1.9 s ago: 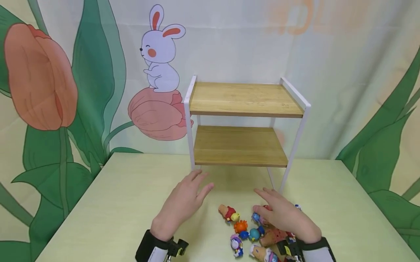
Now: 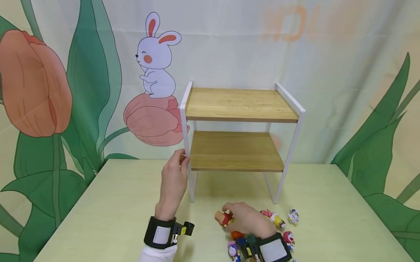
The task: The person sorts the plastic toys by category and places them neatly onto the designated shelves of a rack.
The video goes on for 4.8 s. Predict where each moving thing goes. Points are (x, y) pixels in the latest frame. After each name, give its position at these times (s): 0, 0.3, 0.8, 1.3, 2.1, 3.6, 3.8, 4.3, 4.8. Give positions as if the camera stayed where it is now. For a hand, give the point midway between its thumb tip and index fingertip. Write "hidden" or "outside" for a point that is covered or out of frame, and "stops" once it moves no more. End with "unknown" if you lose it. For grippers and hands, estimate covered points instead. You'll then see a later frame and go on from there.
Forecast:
yellow and red ice cream cone figure: (224, 218) (225, 218) (227, 213) (229, 204) (241, 188) (246, 187) (244, 186) (240, 185) (218, 161)
right hand: (217, 211) (217, 212) (218, 206) (220, 197) (231, 182) (234, 179) (233, 180) (231, 177) (211, 155)

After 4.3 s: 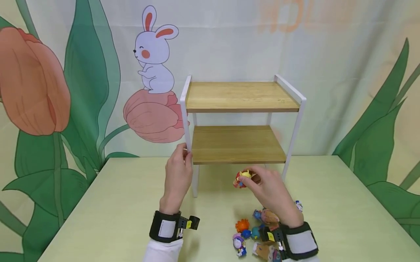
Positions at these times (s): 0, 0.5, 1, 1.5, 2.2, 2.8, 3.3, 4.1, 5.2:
yellow and red ice cream cone figure: (242, 178) (219, 155) (205, 142) (196, 142) stops
blue and pink ice cream cone figure: (264, 216) (264, 216) (264, 216) (264, 216) (264, 216) (264, 216) (264, 216) (264, 216) (257, 211)
right hand: (233, 171) (212, 149) (199, 139) (192, 137) (190, 138) (192, 131) (214, 144) (240, 175) (243, 205)

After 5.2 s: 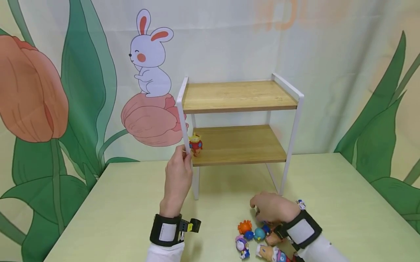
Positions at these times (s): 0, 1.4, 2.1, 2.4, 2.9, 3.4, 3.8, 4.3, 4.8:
blue and pink ice cream cone figure: (258, 211) (257, 205) (253, 195) (250, 186) (243, 166) (234, 144) (223, 138) (214, 138) (211, 140)
right hand: (245, 205) (243, 200) (238, 190) (235, 179) (232, 159) (224, 138) (214, 131) (207, 132) (204, 134)

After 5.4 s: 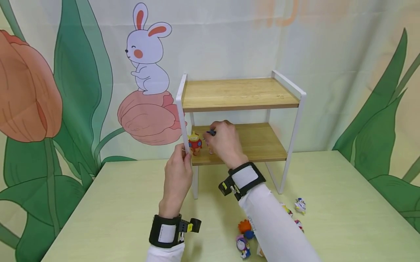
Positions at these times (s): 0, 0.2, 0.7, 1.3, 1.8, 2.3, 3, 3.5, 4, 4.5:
pink bear sundae figure: (287, 210) (287, 210) (287, 210) (287, 210) (287, 210) (287, 210) (287, 210) (283, 208) (281, 207) (281, 199)
right hand: (203, 132) (203, 134) (206, 130) (235, 151) (264, 156) (275, 165) (262, 189) (260, 196) (261, 199) (261, 194)

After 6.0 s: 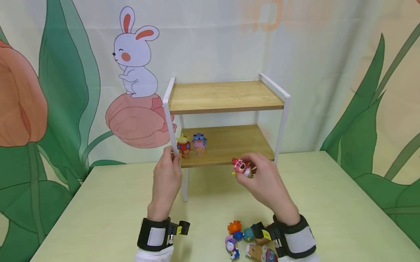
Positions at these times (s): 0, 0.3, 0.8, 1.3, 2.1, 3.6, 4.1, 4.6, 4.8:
pink bear sundae figure: (242, 167) (235, 158) (233, 142) (227, 137) (220, 139) stops
right hand: (231, 164) (224, 155) (221, 141) (217, 132) (211, 134) (221, 137) (234, 149) (243, 170) (242, 175)

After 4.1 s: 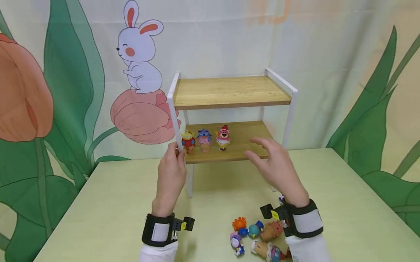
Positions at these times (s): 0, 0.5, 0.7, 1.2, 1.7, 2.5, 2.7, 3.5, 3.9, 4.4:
pink pig ice cream cone figure: (272, 231) (272, 231) (272, 231) (272, 231) (272, 231) (270, 226) (270, 225) (263, 195) (261, 187) (256, 183)
right hand: (239, 145) (248, 167) (246, 171) (253, 201) (254, 211) (254, 206) (253, 204) (247, 181) (246, 175) (245, 171)

